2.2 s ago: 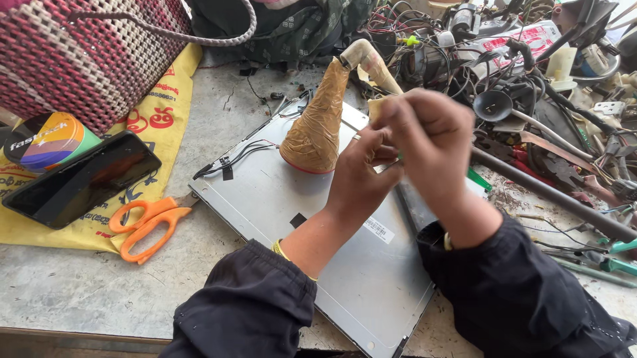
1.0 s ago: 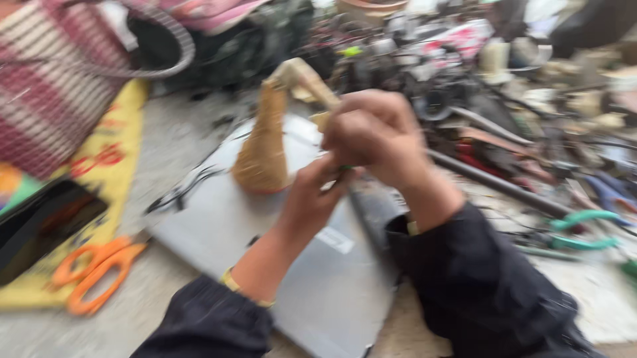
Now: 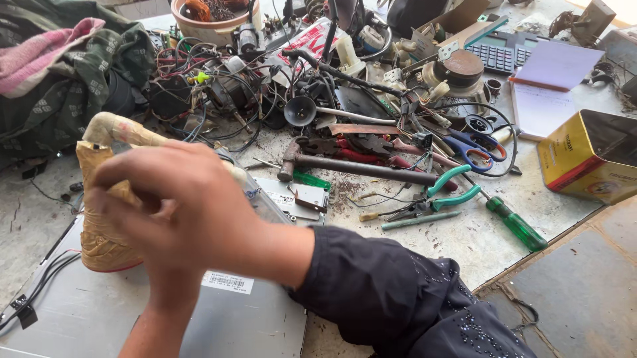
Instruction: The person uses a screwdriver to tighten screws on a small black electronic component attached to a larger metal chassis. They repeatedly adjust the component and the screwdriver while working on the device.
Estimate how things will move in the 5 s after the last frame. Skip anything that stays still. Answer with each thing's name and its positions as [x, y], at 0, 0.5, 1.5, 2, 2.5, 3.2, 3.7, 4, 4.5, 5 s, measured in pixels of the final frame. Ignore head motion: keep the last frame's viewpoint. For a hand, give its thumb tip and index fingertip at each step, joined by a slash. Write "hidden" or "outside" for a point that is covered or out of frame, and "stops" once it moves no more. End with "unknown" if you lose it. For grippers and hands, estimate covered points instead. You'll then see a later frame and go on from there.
green screwdriver with yellow collar: hidden hidden hidden hidden hidden hidden [161, 193] [172, 192] [186, 184] [198, 182]
left hand: [197, 203]/[198, 174] [180, 207]/[168, 194] [202, 206]/[199, 191] [203, 207]/[181, 183] [206, 219]/[180, 194] [210, 220]/[210, 212] [210, 215]/[207, 215] [215, 214]/[208, 219] [229, 210]/[219, 188] [238, 207]/[228, 185]
right hand: [95, 211]/[108, 193] [99, 231]/[93, 228] [93, 190]/[113, 173] [70, 235]/[72, 228] [103, 220]/[112, 198] [191, 211]/[156, 201] [178, 202]/[166, 187] [168, 214]/[186, 178] [180, 205]/[185, 179] [188, 200]/[193, 169]

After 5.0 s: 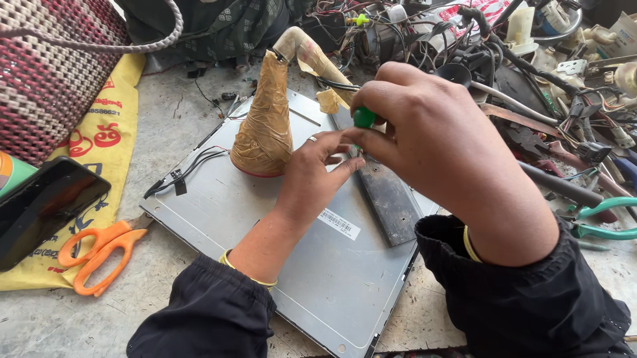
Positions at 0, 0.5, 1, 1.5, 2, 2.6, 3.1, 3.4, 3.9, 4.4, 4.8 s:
tape-wrapped desk lamp with black base: [320, 66] [320, 66] [320, 66] [320, 66] [346, 82] [357, 84] [353, 86] [354, 90] [350, 85] [341, 100] [361, 110]
green screwdriver with yellow collar: [362, 121] [537, 73] [424, 188] [426, 186] [429, 185] [417, 190] [404, 205] [461, 168] [415, 174] [395, 198] [485, 167]
left hand: [360, 161]/[358, 136] [359, 158]/[359, 148] [393, 185]/[396, 178] [367, 165]/[371, 147] [408, 259]/[417, 211] [367, 163]/[359, 156] [358, 156]/[347, 128] [359, 160]/[348, 123] [370, 165]/[359, 121] [359, 147]/[335, 119] [362, 158]/[354, 123]
right hand: [348, 136]/[362, 107] [571, 37]/[553, 13] [402, 199]/[398, 178] [421, 177]/[415, 168] [420, 194]/[404, 174] [418, 197]/[408, 180] [401, 210]/[390, 196] [458, 178]/[449, 160] [408, 179]/[390, 140] [387, 201]/[359, 160] [490, 159]/[507, 146]

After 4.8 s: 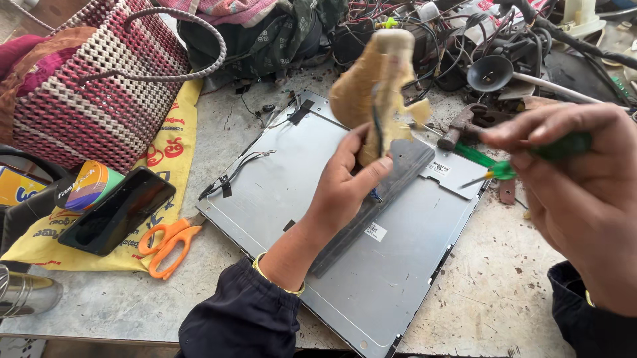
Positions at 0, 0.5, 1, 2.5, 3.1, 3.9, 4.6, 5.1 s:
tape-wrapped desk lamp with black base: [380, 114] [371, 113] [344, 99] [392, 116] stops
green screwdriver with yellow collar: [513, 167] [495, 176] [501, 165] [411, 207] [438, 185] [432, 180] [438, 195] [422, 202]
left hand: [386, 161]/[381, 126] [374, 151]/[378, 138] [338, 138]/[350, 115] [338, 159]/[351, 154] [403, 199]/[411, 181] [369, 177]/[371, 168] [352, 153]/[333, 118] [367, 166]/[366, 151]
right hand: [520, 158]/[536, 144] [503, 182]/[512, 176] [551, 163]/[540, 158] [420, 223]/[403, 207] [448, 201]/[442, 175] [446, 196]/[444, 171] [441, 203]/[431, 197] [429, 195]/[415, 199]

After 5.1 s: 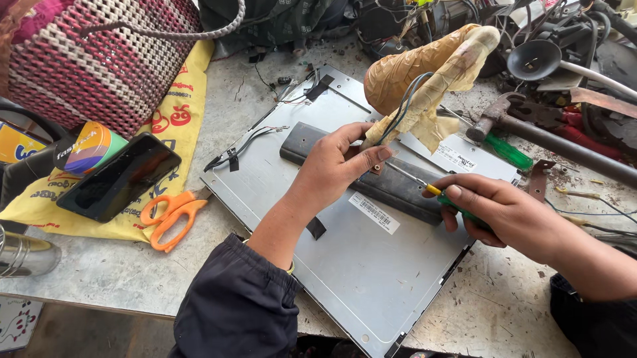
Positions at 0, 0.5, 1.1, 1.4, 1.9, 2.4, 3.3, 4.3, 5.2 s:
tape-wrapped desk lamp with black base: [420, 101] [420, 103] [422, 102] [420, 103] [424, 102] [424, 102] [435, 103] [389, 88] [394, 83]
left hand: [388, 152]/[387, 135] [363, 180]/[360, 170] [382, 155]/[385, 134] [383, 152]/[388, 136] [383, 149]/[387, 142] [385, 148]/[391, 142] [394, 149]/[397, 142] [384, 98]/[393, 111] [390, 100]/[403, 114]
right hand: [449, 188]/[432, 191] [443, 187]/[425, 190] [444, 186]/[419, 190] [441, 188]/[419, 191] [443, 187]/[420, 192] [446, 184]/[421, 190] [432, 199]/[425, 174] [449, 190]/[433, 196] [445, 189]/[426, 186]

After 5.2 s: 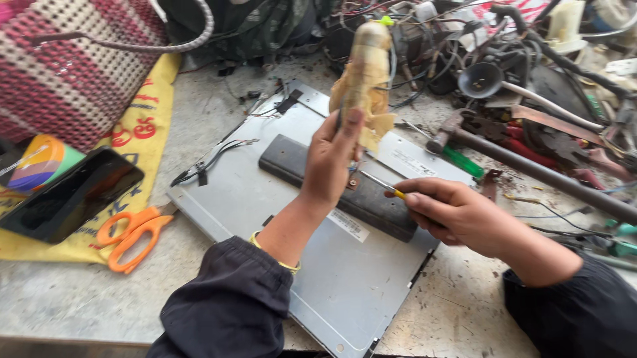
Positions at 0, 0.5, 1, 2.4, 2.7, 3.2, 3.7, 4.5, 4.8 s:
tape-wrapped desk lamp with black base: [358, 99] [339, 97] [344, 104] [355, 101] [354, 98] [339, 109] [336, 111] [351, 105] [353, 100]
green screwdriver with yellow collar: [403, 196] [386, 182] [387, 194] [422, 197] [422, 205] [400, 208] [395, 206] [418, 196] [421, 195]
left hand: [355, 115]/[368, 127] [332, 110]/[346, 125] [335, 116]/[352, 135] [352, 113]/[368, 131] [350, 115]/[368, 129] [329, 122]/[345, 135] [328, 121]/[339, 139] [344, 115]/[360, 135] [348, 114]/[365, 135]
right hand: [409, 198]/[392, 195] [399, 205]/[388, 179] [411, 226]/[392, 195] [429, 201]/[416, 199] [419, 219]/[412, 196] [411, 211]/[395, 207] [402, 211]/[389, 205] [422, 200]/[414, 199] [420, 201]/[412, 195]

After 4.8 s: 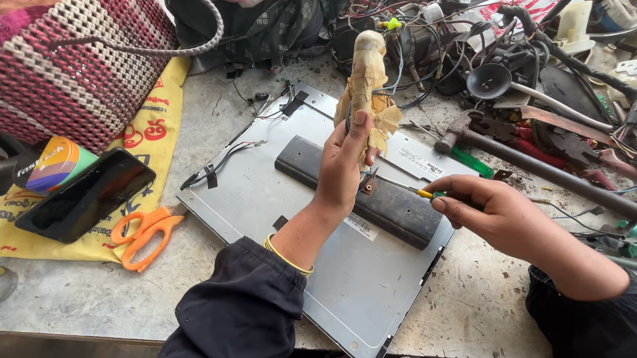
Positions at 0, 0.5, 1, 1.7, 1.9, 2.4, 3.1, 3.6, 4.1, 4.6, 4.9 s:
tape-wrapped desk lamp with black base: [363, 101] [363, 100] [359, 98] [333, 107] [331, 106] [326, 106] [357, 103] [361, 102] [369, 103] [375, 105] [369, 107]
green screwdriver with yellow collar: [431, 196] [430, 196] [419, 200] [408, 209] [386, 203] [398, 202] [429, 200] stops
left hand: [358, 115]/[375, 136] [361, 111]/[376, 134] [349, 114]/[368, 124] [320, 118]/[333, 148] [319, 118]/[332, 145] [314, 116]/[329, 138] [355, 114]/[372, 126] [365, 120]/[366, 119] [382, 126]/[379, 122] [374, 125]/[384, 127] [368, 123]/[378, 124]
right hand: [430, 202]/[422, 196] [426, 208]/[419, 187] [422, 207]/[407, 195] [400, 221]/[391, 193] [395, 218]/[376, 199] [397, 218]/[390, 193] [437, 199]/[418, 198] [430, 205]/[416, 197] [438, 195]/[416, 199] [444, 196]/[421, 197] [437, 202]/[416, 206]

